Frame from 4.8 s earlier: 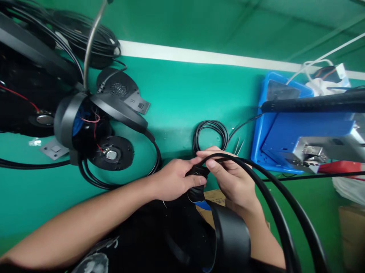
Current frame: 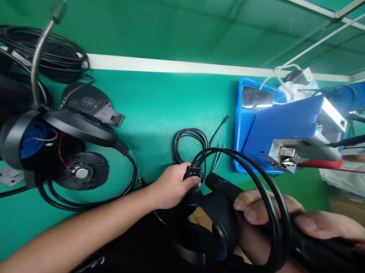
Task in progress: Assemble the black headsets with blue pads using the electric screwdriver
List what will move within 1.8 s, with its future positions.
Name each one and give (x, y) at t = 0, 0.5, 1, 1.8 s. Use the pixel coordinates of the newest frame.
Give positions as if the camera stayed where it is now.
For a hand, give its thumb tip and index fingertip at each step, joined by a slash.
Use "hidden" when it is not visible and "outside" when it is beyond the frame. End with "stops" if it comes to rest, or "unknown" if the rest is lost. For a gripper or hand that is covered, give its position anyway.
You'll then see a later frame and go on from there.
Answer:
black headset with blue pads: (220, 216) (219, 216) (207, 211) (201, 208)
black electric screwdriver: hidden (293, 236) outside outside
left hand: (201, 178)/(195, 182) (200, 179)/(196, 183) (203, 180)/(198, 183) (207, 182)/(200, 179)

